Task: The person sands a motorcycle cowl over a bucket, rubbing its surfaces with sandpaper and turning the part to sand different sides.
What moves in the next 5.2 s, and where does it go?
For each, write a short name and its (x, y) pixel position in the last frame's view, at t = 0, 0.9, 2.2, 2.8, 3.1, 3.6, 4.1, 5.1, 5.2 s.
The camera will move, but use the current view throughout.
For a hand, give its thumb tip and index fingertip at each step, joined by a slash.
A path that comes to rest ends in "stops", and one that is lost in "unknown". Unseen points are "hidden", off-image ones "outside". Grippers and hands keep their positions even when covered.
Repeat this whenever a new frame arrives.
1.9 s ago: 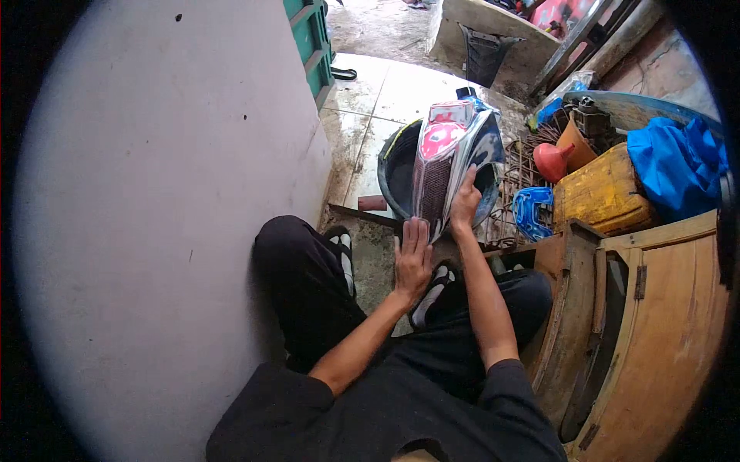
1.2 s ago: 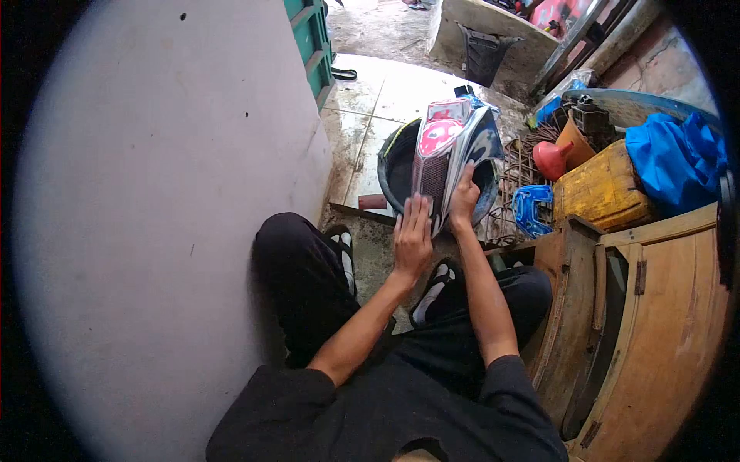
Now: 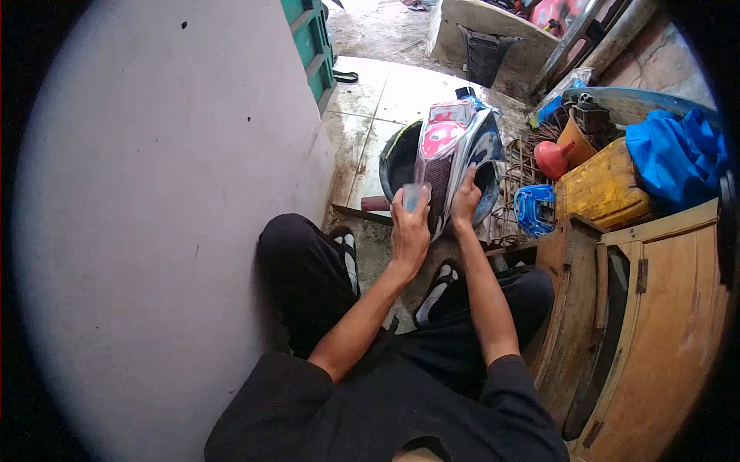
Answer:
pink and silver motorcycle cowl: (449, 158) (450, 156) (449, 157) (451, 156) (450, 157) (455, 151) (460, 150) (460, 172) (459, 170)
folded grey-brown sandpaper: (414, 195) (417, 201) (416, 206) (421, 180) (421, 207) (443, 163) (446, 149) hidden hidden
left hand: (426, 209)/(425, 187) (428, 215)/(424, 194) (428, 219)/(425, 198) (433, 193)/(430, 173) (432, 218)/(430, 195) (455, 178)/(453, 157) (456, 165)/(454, 146) (416, 160)/(425, 168) (421, 164)/(425, 169)
right hand: (473, 166)/(456, 192) (473, 165)/(456, 190) (471, 164)/(456, 191) (473, 162)/(454, 187) (474, 164)/(456, 189) (472, 163)/(451, 176) (472, 164)/(450, 177) (486, 188)/(467, 210) (484, 188)/(466, 212)

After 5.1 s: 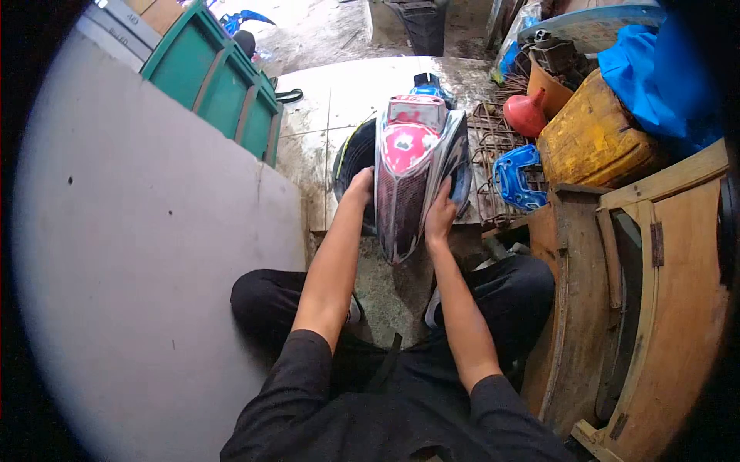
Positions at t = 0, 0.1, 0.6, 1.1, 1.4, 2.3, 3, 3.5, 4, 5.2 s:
pink and silver motorcycle cowl: (415, 170) (414, 168) (412, 170) (411, 168) (408, 170) (403, 169) (400, 171) (398, 167) stops
folded grey-brown sandpaper: hidden hidden hidden (390, 156) (401, 201) (395, 231) (390, 241) (389, 205) (375, 184) (380, 223)
left hand: (376, 164)/(388, 169) (383, 166)/(389, 170) (386, 172)/(394, 175) (398, 175)/(394, 148) (410, 228)/(417, 206) (401, 252)/(407, 231) (398, 260)/(400, 238) (400, 228)/(398, 204) (390, 210)/(382, 184) (387, 243)/(385, 218)
right hand: (450, 179)/(437, 209) (448, 180)/(436, 211) (447, 181)/(430, 210) (440, 179)/(426, 208) (442, 179)/(417, 197) (405, 153)/(403, 142) (401, 144)/(411, 129) (404, 144)/(402, 131) (392, 163)/(397, 138) (400, 142)/(428, 104)

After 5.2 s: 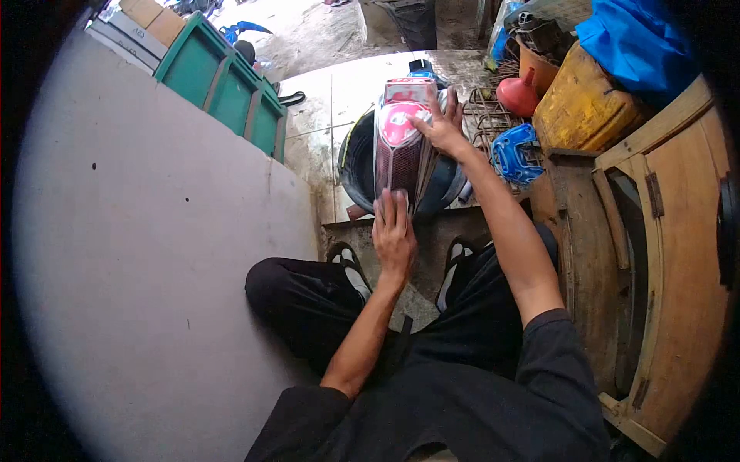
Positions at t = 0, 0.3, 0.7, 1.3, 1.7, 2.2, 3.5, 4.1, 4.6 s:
folded grey-brown sandpaper: (397, 198) (388, 186) (385, 189) (385, 207) (387, 201) (388, 220) (387, 199) (387, 217) (386, 215)
left hand: (405, 217)/(401, 193) (401, 208)/(394, 183) (401, 207)/(397, 180) (395, 222)/(386, 200) (396, 218)/(390, 194) (391, 237)/(391, 208) (391, 222)/(388, 189) (390, 241)/(388, 208) (390, 236)/(387, 205)

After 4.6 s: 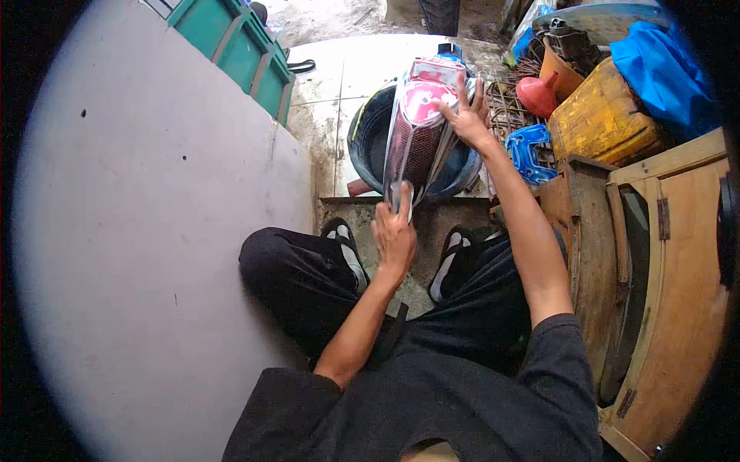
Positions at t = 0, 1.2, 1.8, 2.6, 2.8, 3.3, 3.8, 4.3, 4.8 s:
folded grey-brown sandpaper: (400, 194) (402, 172) (401, 182) (411, 149) (401, 176) (409, 165) (421, 158) (405, 206) (406, 176)
left hand: (401, 216)/(403, 183) (404, 195)/(409, 161) (404, 201)/(408, 168) (412, 173)/(418, 141) (409, 193)/(411, 164) (411, 189)/(416, 156) (420, 184)/(425, 151) (409, 218)/(411, 196) (414, 194)/(412, 170)
right hand: (433, 106)/(461, 72) (437, 103)/(447, 77) stops

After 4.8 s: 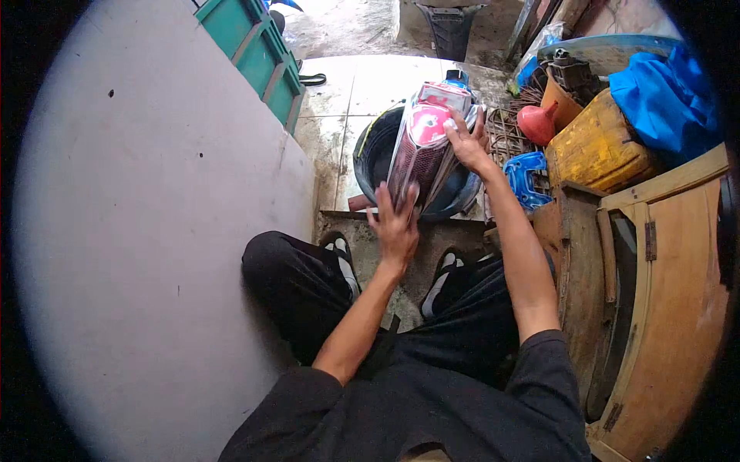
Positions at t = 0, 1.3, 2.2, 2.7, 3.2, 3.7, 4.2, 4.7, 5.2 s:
folded grey-brown sandpaper: (408, 194) (388, 201) (400, 148) (411, 181) (413, 211) (405, 209) (408, 206) (409, 198) (414, 184)
left hand: (415, 212)/(415, 189) (401, 202)/(392, 183) (403, 160)/(396, 143) (420, 197)/(417, 171) (416, 223)/(417, 201) (411, 222)/(413, 200) (412, 221)/(413, 199) (414, 215)/(414, 192) (419, 200)/(420, 177)

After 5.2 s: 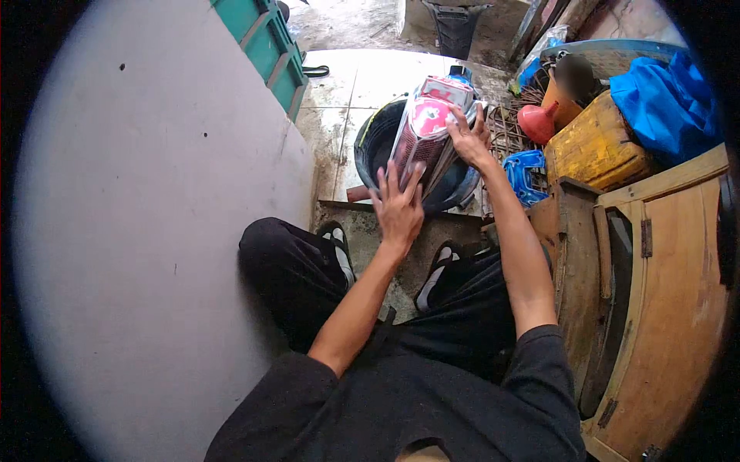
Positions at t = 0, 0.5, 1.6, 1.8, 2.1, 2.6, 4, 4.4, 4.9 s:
folded grey-brown sandpaper: (414, 173) (417, 162) (415, 167) (404, 189) (418, 149) (428, 179) (439, 209) (423, 201) (427, 208)
left hand: (419, 189)/(421, 166) (424, 179)/(424, 155) (419, 182)/(422, 161) (408, 205)/(409, 184) (422, 165)/(423, 141) (421, 195)/(432, 175) (423, 237)/(430, 208) (415, 218)/(425, 213) (377, 140)/(380, 137)

